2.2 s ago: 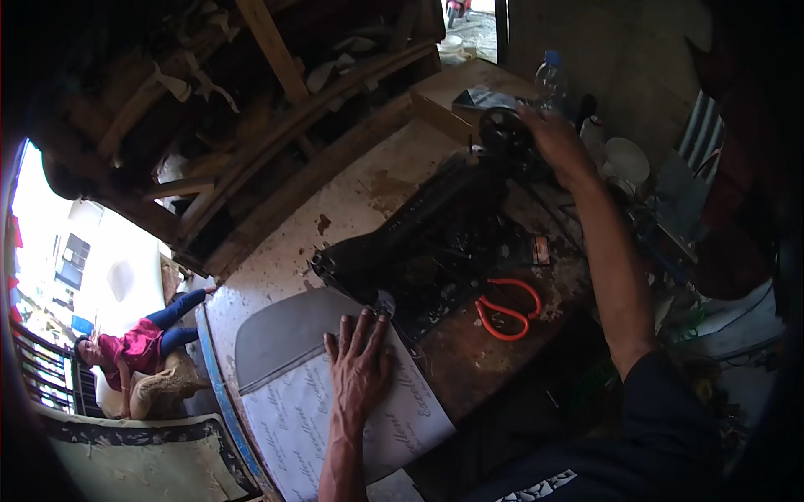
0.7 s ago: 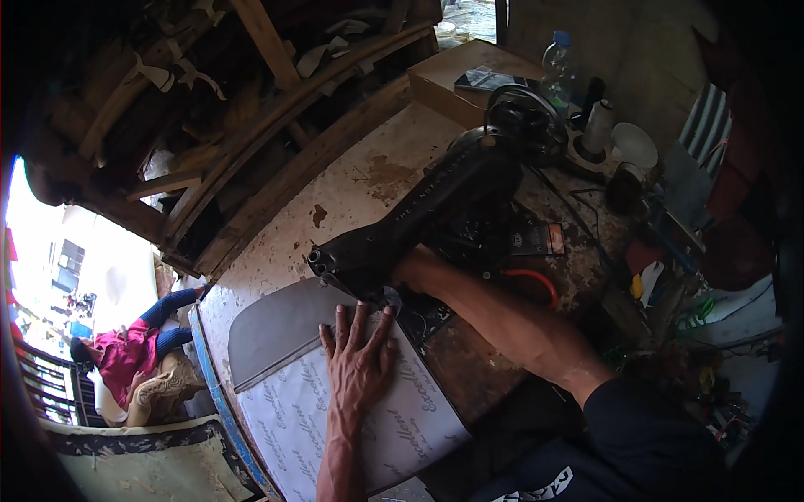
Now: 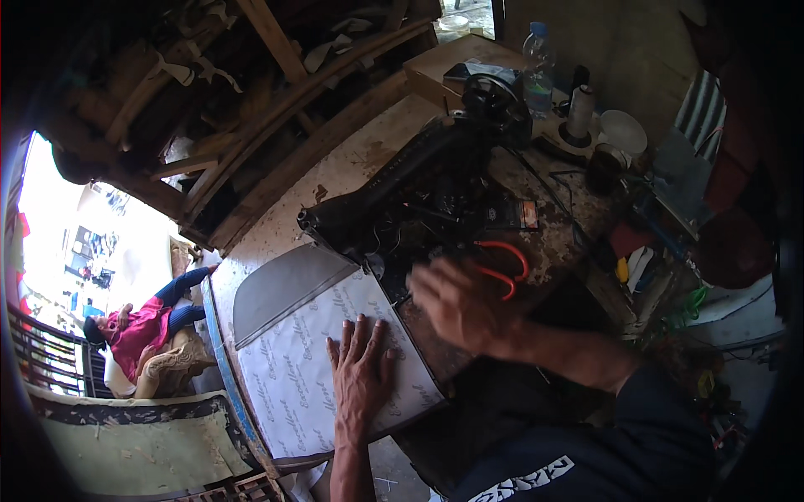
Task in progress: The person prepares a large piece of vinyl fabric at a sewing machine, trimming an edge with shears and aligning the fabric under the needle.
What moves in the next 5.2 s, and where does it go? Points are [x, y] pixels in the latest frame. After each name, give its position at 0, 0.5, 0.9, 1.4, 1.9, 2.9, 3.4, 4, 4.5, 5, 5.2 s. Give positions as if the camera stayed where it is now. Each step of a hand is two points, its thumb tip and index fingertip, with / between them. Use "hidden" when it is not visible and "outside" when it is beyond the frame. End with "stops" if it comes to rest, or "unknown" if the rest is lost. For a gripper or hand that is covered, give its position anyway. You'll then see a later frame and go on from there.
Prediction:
large sewn grey vinyl cover with white printed backing: [324, 351] [321, 350] [313, 342] [314, 330] [331, 340] [336, 347] [330, 343] [328, 347] [332, 348] [325, 344] [320, 342]
right hand: [422, 302]/[415, 281] [424, 373]/[416, 357] [423, 377]/[419, 354] [425, 378]/[420, 355] [436, 387]/[430, 368] [441, 400]/[430, 379] [443, 399]/[430, 379] [446, 401]/[433, 384] [447, 401]/[435, 384] [426, 404]/[424, 365] [421, 392]/[419, 356]

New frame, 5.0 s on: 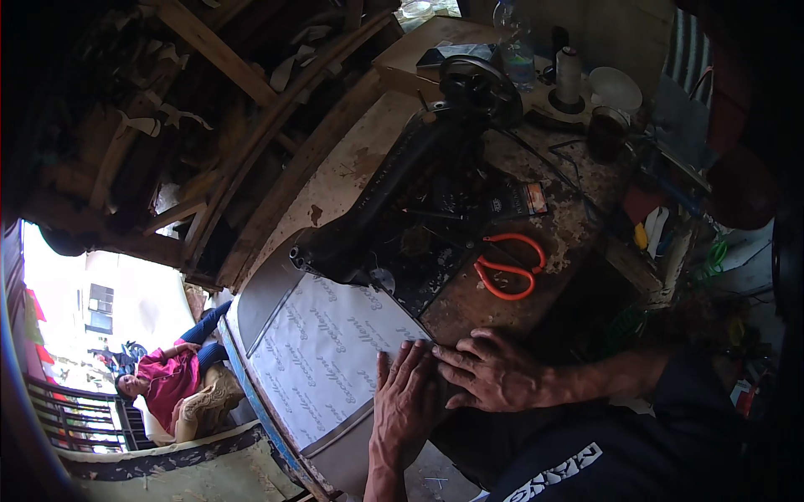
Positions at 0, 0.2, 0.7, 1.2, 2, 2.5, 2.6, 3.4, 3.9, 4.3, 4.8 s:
large sewn grey vinyl cover with white printed backing: [338, 359] [333, 357] [322, 351] [307, 339] [291, 335] [289, 335] [288, 337] [297, 338] [302, 352] [315, 347] [313, 349]
left hand: [443, 384]/[431, 351] [448, 381]/[430, 343] [411, 360]/[407, 325] [398, 348]/[391, 313] [381, 339]/[374, 302] [381, 335]/[372, 300] [380, 335]/[371, 300] [392, 337]/[383, 300] [407, 329]/[392, 294] [412, 328]/[391, 298] [402, 330]/[381, 302]
right hand: [449, 403]/[441, 364] [442, 392]/[435, 356] [426, 373]/[420, 341] [412, 357]/[404, 327] [399, 336]/[388, 309] [394, 277]/[391, 269] [378, 260]/[375, 256] [343, 269]/[335, 261] [375, 261]/[353, 247] [455, 222]/[461, 221] [530, 82]/[540, 78]

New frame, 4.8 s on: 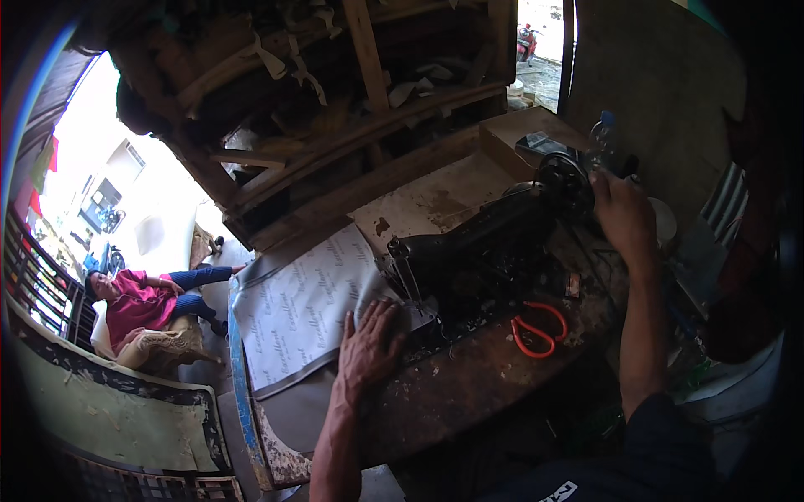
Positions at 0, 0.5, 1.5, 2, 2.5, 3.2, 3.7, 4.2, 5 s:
large sewn grey vinyl cover with white printed backing: [312, 314] [285, 363] [293, 370] [295, 368] [284, 376] [291, 375] [280, 386] [325, 382] [381, 396]
orange-handled shears: [533, 326] [536, 327] [484, 436] [425, 434] [407, 425] hidden hidden [596, 348] [596, 348]
left hand: [401, 334]/[393, 302] [367, 412]/[352, 378] [369, 372]/[366, 369] [388, 365]/[387, 360] [403, 359]/[401, 356] [253, 446]/[252, 458] [227, 416]/[223, 416] [303, 384]/[300, 367] [370, 404]/[362, 386]
right hand: [589, 177]/[595, 178] [554, 334]/[544, 302] [488, 447]/[476, 406] [409, 443]/[418, 423] [415, 432]/[409, 405] [537, 331]/[547, 296] [520, 368]/[521, 344] [464, 382]/[463, 343] [462, 395]/[453, 364]

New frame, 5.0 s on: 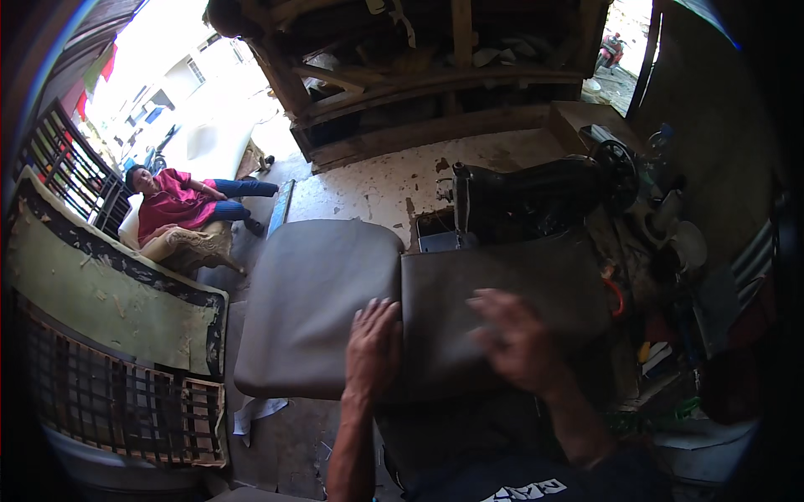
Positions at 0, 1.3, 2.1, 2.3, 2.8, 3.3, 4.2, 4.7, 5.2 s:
large sewn grey vinyl cover with white printed backing: [408, 314] hidden [414, 312] [411, 309] [410, 310] [412, 307] [413, 305] [415, 301] [372, 308]

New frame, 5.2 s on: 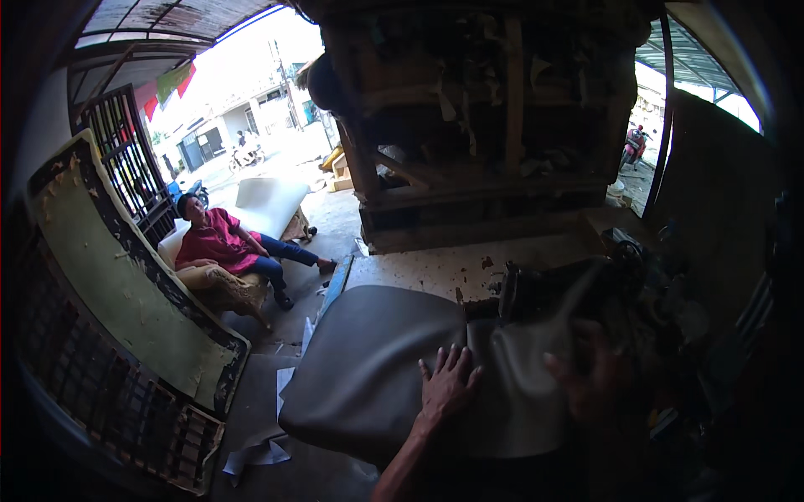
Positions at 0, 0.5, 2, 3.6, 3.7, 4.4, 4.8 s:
large sewn grey vinyl cover with white printed backing: [421, 370] [392, 378] [375, 379] [370, 387] [362, 398] [372, 389] [376, 371]
left hand: [479, 366]/[462, 343] [358, 419]/[357, 409] [419, 460]/[381, 448] [353, 481]/[348, 475] [356, 493]/[353, 489] [428, 476]/[422, 466] [422, 477]/[417, 473]
right hand: [547, 358]/[565, 320] [412, 309]/[421, 289] [455, 271]/[442, 262] [360, 353]/[353, 335] [349, 365]/[340, 348] [439, 433]/[427, 403] [434, 402]/[429, 377]

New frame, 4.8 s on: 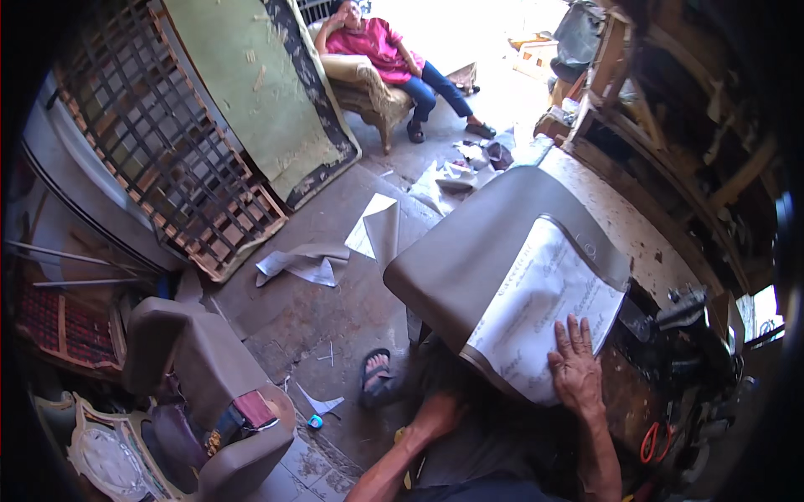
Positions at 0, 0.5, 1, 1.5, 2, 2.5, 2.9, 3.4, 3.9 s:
large sewn grey vinyl cover with white printed backing: [513, 279] [602, 302] [568, 293] [532, 284] [531, 277] [679, 306] [535, 272] [578, 273] [598, 248]
long grey vinyl offcut: [301, 264] [301, 264] [302, 265] [305, 317] [305, 317] [317, 317] [289, 280] [596, 253] [556, 265]
left hand: [462, 403]/[458, 394] [357, 323]/[355, 327] [319, 296]/[316, 297] [259, 341]/[260, 340] [316, 366]/[308, 364] [300, 360]/[297, 358] [263, 258]/[261, 259] [545, 331]/[573, 325] [501, 312]/[501, 290]
right hand: [549, 353]/[558, 324] [605, 377]/[608, 345] [616, 365]/[622, 340] [575, 358]/[584, 335] [589, 352]/[594, 328] [642, 371]/[649, 350] [576, 360]/[586, 334] [578, 338]/[582, 322] [546, 314]/[570, 275]

